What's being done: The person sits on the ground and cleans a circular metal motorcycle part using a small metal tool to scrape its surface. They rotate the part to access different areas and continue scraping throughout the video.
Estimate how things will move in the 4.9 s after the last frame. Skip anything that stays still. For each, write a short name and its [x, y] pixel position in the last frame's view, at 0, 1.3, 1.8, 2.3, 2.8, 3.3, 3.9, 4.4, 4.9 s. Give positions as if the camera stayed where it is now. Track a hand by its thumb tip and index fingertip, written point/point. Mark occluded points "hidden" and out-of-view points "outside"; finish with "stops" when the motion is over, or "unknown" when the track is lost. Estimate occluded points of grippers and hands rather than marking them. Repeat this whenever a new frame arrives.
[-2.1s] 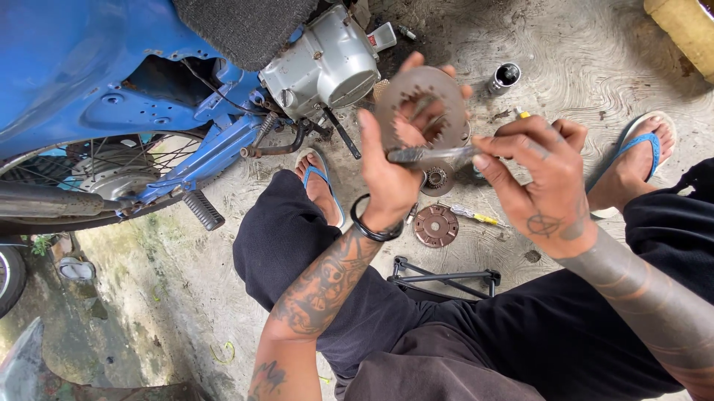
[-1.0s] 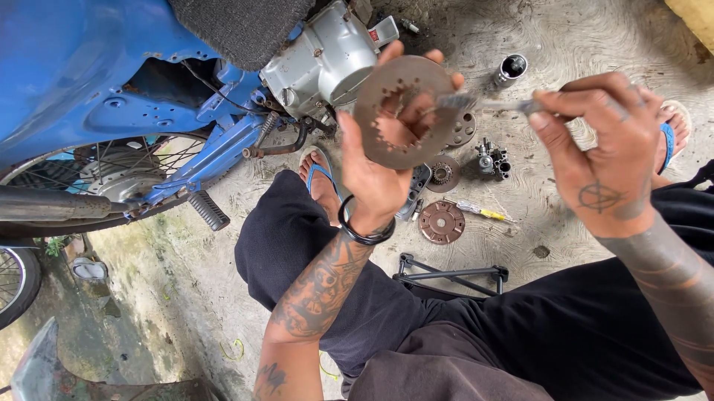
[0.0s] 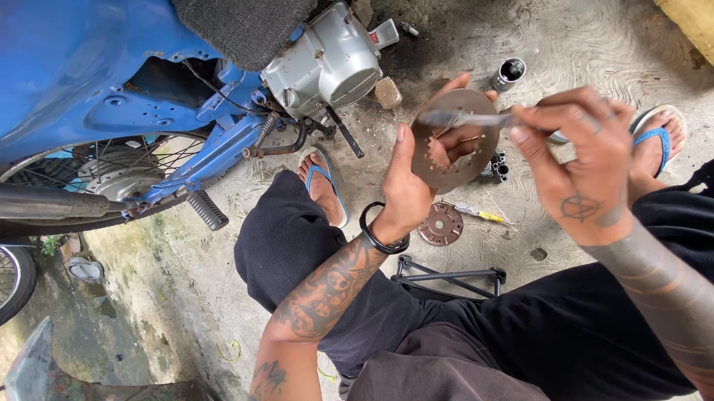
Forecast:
round metal clutch plate with toothed center hole: [455, 138] [431, 122] [394, 101] [441, 127] [437, 128] [387, 98] [404, 108] [441, 127] [406, 109]
toothbrush with clear and blue handle: [502, 119] [527, 99] [486, 136] [475, 142] [520, 94] [494, 121] [471, 139] [501, 101] [512, 94]
left hand: [398, 123]/[462, 78] [373, 107]/[440, 60] [332, 94]/[392, 40] [385, 107]/[451, 67] [381, 112]/[443, 71] [331, 91]/[381, 39] [354, 99]/[407, 50] [394, 110]/[447, 67] [349, 103]/[404, 50]
right hand: [509, 128]/[518, 116] [533, 104]/[545, 98] [498, 139]/[507, 127] [488, 147]/[495, 135] [528, 103]/[537, 96] [505, 125]/[511, 116] [483, 140]/[485, 129] [508, 108]/[516, 100] [520, 101]/[529, 93]

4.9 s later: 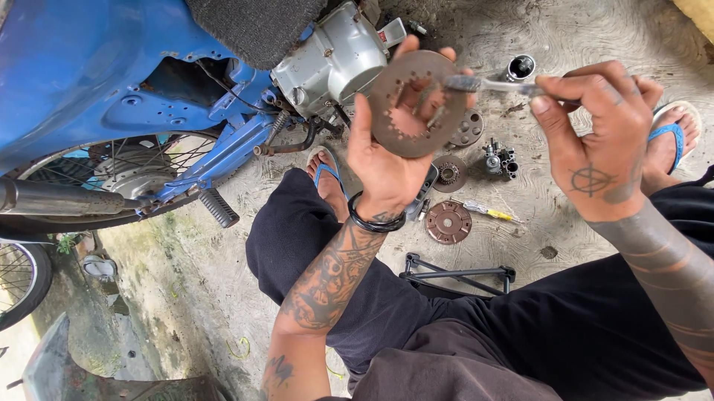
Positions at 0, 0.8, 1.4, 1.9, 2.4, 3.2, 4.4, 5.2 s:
round metal clutch plate with toothed center hole: [417, 104] [417, 108] [407, 101] [465, 139] [393, 98] [414, 105] [432, 116] [415, 104]
toothbrush with clear and blue handle: [524, 88] [533, 90] [492, 134] [508, 110] [496, 129] [475, 146] [532, 93] [585, 43]
left hand: [362, 98]/[416, 45] [357, 101]/[413, 47] [351, 97]/[405, 41] [414, 121]/[473, 85] [331, 99]/[386, 39] [356, 99]/[410, 51] [376, 95]/[440, 58] [350, 91]/[420, 58]
right hand: [532, 95]/[542, 87] [541, 97]/[550, 87] [503, 136]/[507, 125] [514, 115]/[525, 105] [505, 135]/[512, 122] [487, 150]/[489, 140] [539, 101]/[548, 91] [593, 56]/[592, 49]

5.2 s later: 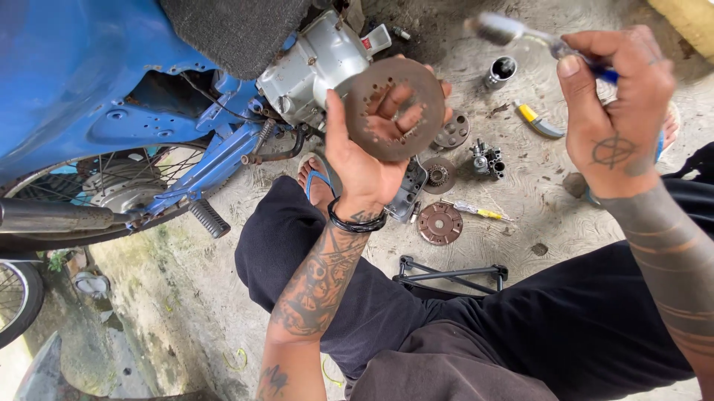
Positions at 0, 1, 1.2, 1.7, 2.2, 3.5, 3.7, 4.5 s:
round metal clutch plate with toothed center hole: [394, 109] [419, 131] [403, 128] [380, 117] [422, 134] [383, 112] [427, 133] [408, 146]
toothbrush with clear and blue handle: [553, 45] [448, 174] [439, 170] [431, 162] [467, 110] [473, 110] [477, 106] [454, 167]
left hand: [329, 98]/[396, 64] [374, 102]/[426, 84] [353, 99]/[414, 65] [330, 106]/[367, 53] [370, 111]/[426, 71] [330, 94]/[382, 52] [379, 107]/[428, 77] [365, 123]/[413, 98]
right hand: [562, 56]/[560, 50] [436, 165]/[434, 151] [433, 174]/[430, 145] [451, 173]/[434, 145] [481, 131]/[474, 98] [488, 129]/[479, 95] [489, 126]/[476, 100] [467, 162]/[461, 153]

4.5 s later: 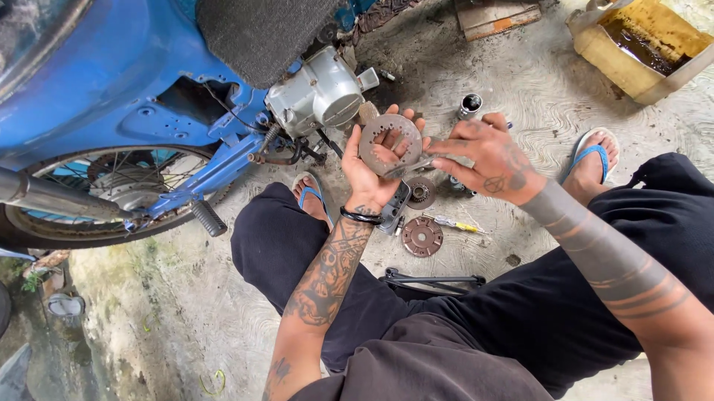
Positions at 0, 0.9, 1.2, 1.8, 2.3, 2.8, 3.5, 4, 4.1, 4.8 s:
round metal clutch plate with toothed center hole: [390, 145] [391, 153] [391, 165] [395, 163] [397, 168] [383, 173] [412, 145] [412, 144] [411, 144] [417, 146]
toothbrush with clear and blue handle: [427, 160] [480, 143] [470, 155] [498, 146] [476, 149] [439, 164] [480, 137] [466, 148] [463, 148] [477, 129]
left hand: [355, 124]/[395, 107] [362, 134]/[397, 119] [362, 145]/[395, 131] [371, 144]/[405, 135] [370, 149]/[400, 136] [356, 158]/[386, 142] [383, 130]/[416, 112] [384, 128]/[417, 112] [383, 128]/[416, 112] [390, 130]/[423, 114]
right hand: [437, 155]/[433, 149] [466, 142]/[468, 142] [465, 156]/[472, 154] [492, 148]/[497, 145] [470, 153]/[476, 150] [439, 167]/[444, 163] [475, 144]/[480, 138] [466, 151]/[471, 144] [465, 151]/[470, 145] [477, 134]/[482, 128]

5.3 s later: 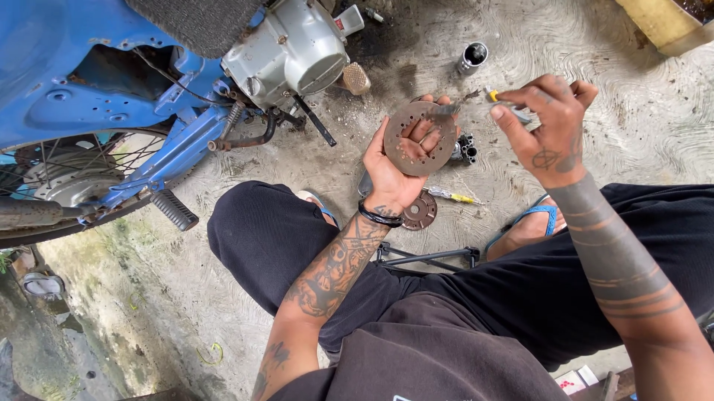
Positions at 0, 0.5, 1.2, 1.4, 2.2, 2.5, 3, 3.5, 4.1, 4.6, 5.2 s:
round metal clutch plate with toothed center hole: [421, 138] [428, 144] [435, 148] [434, 148] [420, 135] [420, 126] [418, 124] [391, 115] [414, 129] [390, 117] [409, 129]
toothbrush with clear and blue handle: [488, 105] [483, 107] [458, 121] [463, 117] [441, 126] [440, 116] [443, 99] [441, 137] [475, 97] [437, 139] [459, 107]
left hand: [387, 116]/[429, 99] [398, 119]/[428, 106] [407, 121]/[432, 115] [406, 119]/[431, 113] [391, 111]/[425, 97] [391, 101]/[418, 98] [387, 103]/[412, 103] [358, 95]/[394, 74] [383, 109]/[417, 89] [356, 99]/[393, 74] [378, 108]/[413, 86]
right hand: [487, 112]/[495, 103] [478, 111]/[486, 105] [459, 123]/[468, 119] [461, 120]/[470, 113] [445, 124]/[455, 120] [443, 115]/[451, 111] [444, 105]/[451, 104] [443, 137]/[449, 130] [476, 97]/[480, 94] [440, 142]/[445, 134] [462, 110]/[466, 101]

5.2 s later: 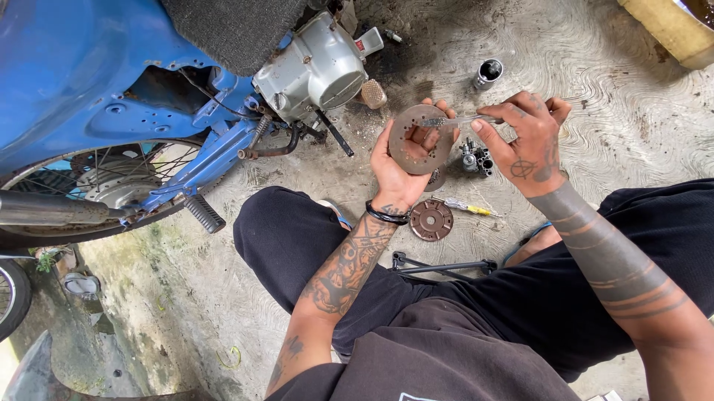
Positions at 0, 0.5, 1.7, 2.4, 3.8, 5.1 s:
round metal clutch plate with toothed center hole: [422, 139] [425, 142] [422, 140] [398, 127] [398, 129] [416, 137]
toothbrush with clear and blue handle: [469, 118] [457, 133] [469, 117] [458, 133] [456, 137] [471, 116]
left hand: [392, 119]/[426, 99] [398, 121]/[433, 103] [392, 119]/[426, 101] [366, 109]/[398, 88] [366, 111]/[399, 89] [386, 117]/[422, 100]
right hand: [471, 120]/[475, 112] [459, 133]/[463, 125] [472, 116]/[477, 112] [459, 132]/[469, 128] [457, 136]/[464, 131] [472, 120]/[480, 114]

